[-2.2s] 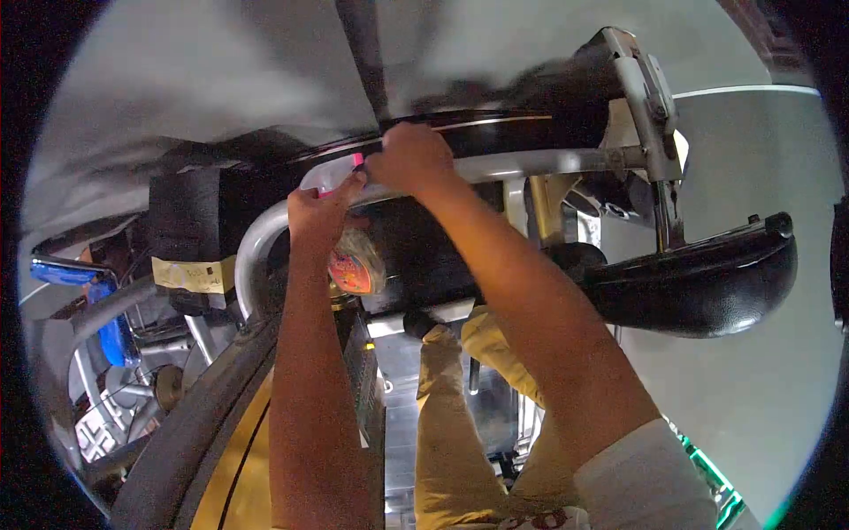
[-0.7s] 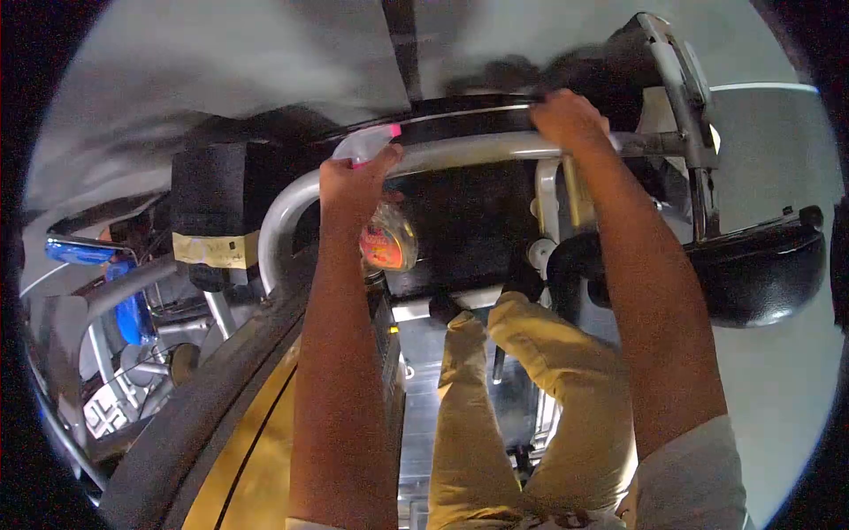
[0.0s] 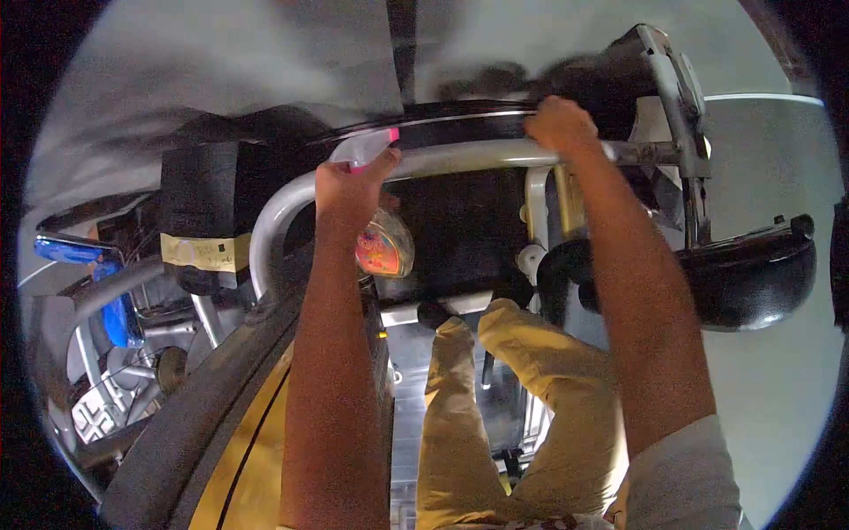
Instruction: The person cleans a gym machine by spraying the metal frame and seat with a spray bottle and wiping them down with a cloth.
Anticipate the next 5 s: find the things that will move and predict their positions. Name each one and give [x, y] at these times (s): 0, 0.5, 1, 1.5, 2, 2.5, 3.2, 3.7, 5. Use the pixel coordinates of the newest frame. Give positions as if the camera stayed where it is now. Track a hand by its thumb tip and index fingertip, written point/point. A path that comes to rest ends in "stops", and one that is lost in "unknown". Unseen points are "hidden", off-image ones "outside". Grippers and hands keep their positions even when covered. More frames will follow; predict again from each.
clear spray bottle with pink nozzle: [378, 223] [377, 224] [378, 223] [379, 221] [375, 228] [314, 232] [309, 227] [314, 229] [320, 229]
gray cleaning cloth: hidden hidden [505, 127] [434, 136] [407, 146] [383, 145] [348, 145] hidden [347, 144]
left hand: [398, 151]/[384, 163] [398, 154]/[382, 162] [396, 149]/[381, 160] [397, 149]/[383, 159] [394, 156]/[380, 164] [310, 169]/[308, 167] stops
right hand: [532, 125]/[547, 114] [536, 119]/[548, 119] [502, 128]/[517, 123] [448, 127]/[466, 124] [418, 134]/[443, 132] [481, 128]/[499, 119] [347, 140]/[359, 139] [384, 138]/[403, 139] [346, 156]/[359, 145]

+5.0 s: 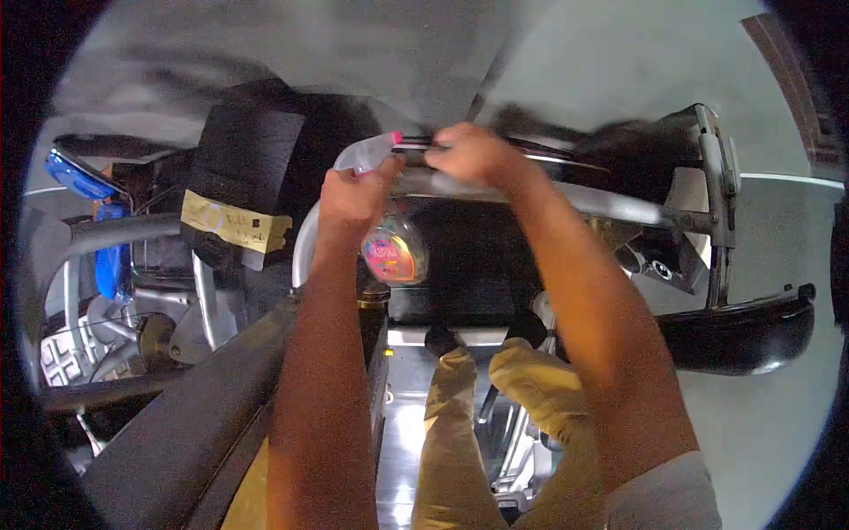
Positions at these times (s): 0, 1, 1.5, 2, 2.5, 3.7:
clear spray bottle with pink nozzle: [387, 229] [367, 324] [366, 314] [377, 301] [380, 107] [401, 141]
gray cleaning cloth: [432, 151] hidden hidden [586, 162] [611, 239] [466, 218]
left hand: [395, 162]/[389, 160] [390, 315]/[381, 304] [386, 307]/[379, 297] [400, 288]/[394, 285] [371, 22]/[312, 23] [426, 135]/[409, 118]
right hand: [432, 162]/[441, 155] [294, 250]/[289, 240] [326, 177]/[334, 168] [581, 179]/[592, 172] [616, 247]/[621, 244] [473, 223]/[486, 218]

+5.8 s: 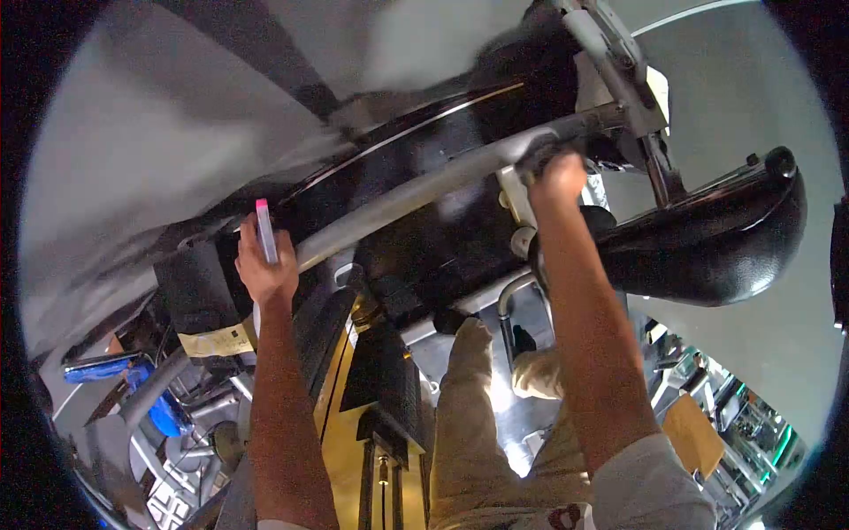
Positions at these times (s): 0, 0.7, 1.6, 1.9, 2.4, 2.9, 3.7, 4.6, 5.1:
gray cleaning cloth: [541, 156] [537, 122] [501, 141] [331, 205] hidden hidden [482, 134] [802, 117] [618, 11]
right hand: [546, 148]/[538, 143] [514, 157]/[523, 128] [507, 141]/[516, 131] [349, 193]/[357, 184] [473, 140]/[481, 137] [519, 124]/[527, 120] [472, 158]/[480, 135] unknown

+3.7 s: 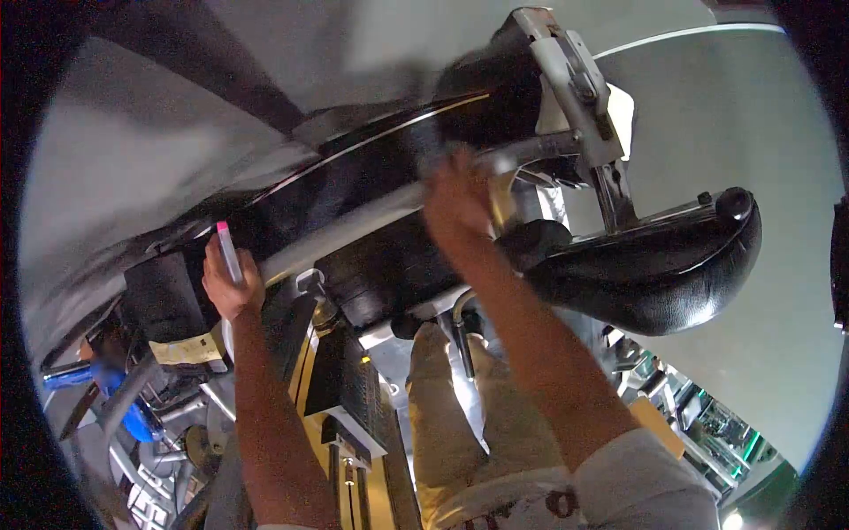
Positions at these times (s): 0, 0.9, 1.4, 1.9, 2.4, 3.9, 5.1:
clear spray bottle with pink nozzle: [229, 257] [228, 260] [230, 265] [492, 128] [507, 140] [494, 134] [500, 131]
gray cleaning cloth: [438, 162] [759, 183] [588, 43] [583, 43] [570, 14] [625, 119] [596, 88]
left hand: [242, 251]/[220, 235] [238, 254]/[218, 235] [237, 247]/[225, 238] [490, 128]/[471, 94] [507, 152]/[490, 112] [498, 152]/[482, 109] [505, 152]/[481, 108]
right hand: [427, 185]/[436, 163] [765, 233]/[764, 136] [605, 60]/[589, 40] [598, 53]/[587, 42] [589, 39]/[578, 31] [636, 130]/[626, 118] [614, 92]/[599, 78]

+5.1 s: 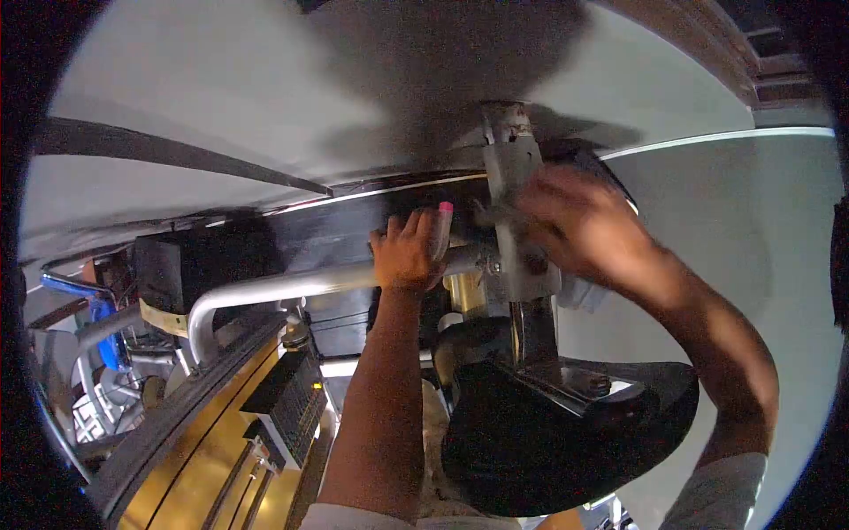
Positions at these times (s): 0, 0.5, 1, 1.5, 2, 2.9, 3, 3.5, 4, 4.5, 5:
clear spray bottle with pink nozzle: [440, 235] [440, 235] [439, 235] [438, 237] [437, 238] [425, 235] [398, 241] outside outside outside outside
gray cleaning cloth: [511, 219] [556, 237] [532, 287] [565, 245] [566, 300] [603, 430] [588, 454] [563, 518] outside [631, 505] [623, 479]
left hand: [442, 256]/[426, 208] [442, 256]/[424, 209] [442, 253]/[427, 207] [441, 254]/[430, 214] [437, 251]/[425, 211] [437, 237]/[425, 211] [405, 229]/[388, 205] outside outside outside outside
right hand: [535, 226]/[521, 206] [486, 259]/[490, 252] [544, 303]/[534, 290] [563, 233]/[556, 222] [564, 296]/[553, 284] [638, 422]/[621, 406] [622, 447]/[605, 432] [592, 513]/[579, 499] [633, 529]/[634, 520] outside [569, 507]/[585, 487]

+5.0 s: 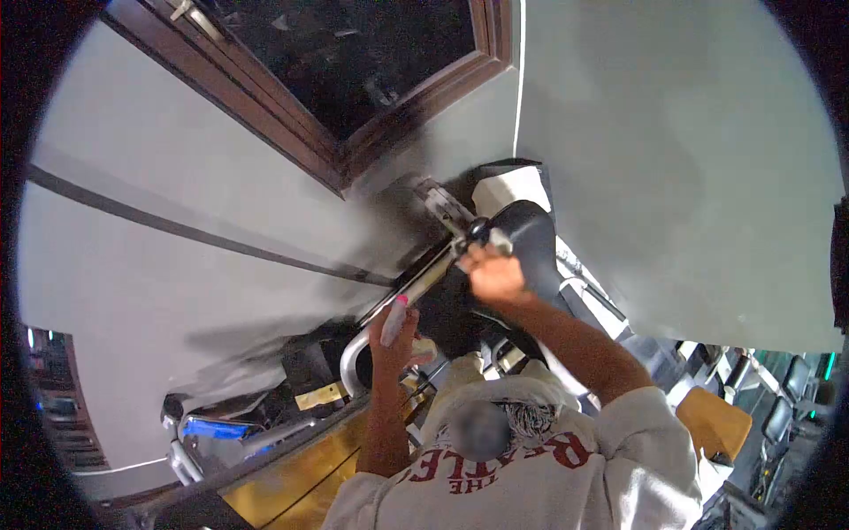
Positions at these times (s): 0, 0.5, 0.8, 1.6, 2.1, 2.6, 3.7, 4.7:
clear spray bottle with pink nozzle: [398, 329] [385, 317] [382, 322] [390, 317] [441, 283] stops
gray cleaning cloth: [495, 244] [499, 242] [499, 251] [513, 216] [524, 219] [531, 217] [491, 233] [530, 221]
left hand: [413, 312]/[409, 314] [400, 304]/[396, 308] [397, 311]/[394, 311] [412, 309]/[402, 307] [465, 284]/[449, 275] stops
right hand: [482, 265]/[477, 253] [488, 259]/[483, 249] [482, 264]/[480, 253] [517, 233]/[514, 217] [523, 237]/[526, 225] [523, 227]/[524, 215] [502, 243]/[504, 238] [527, 230]/[531, 221]

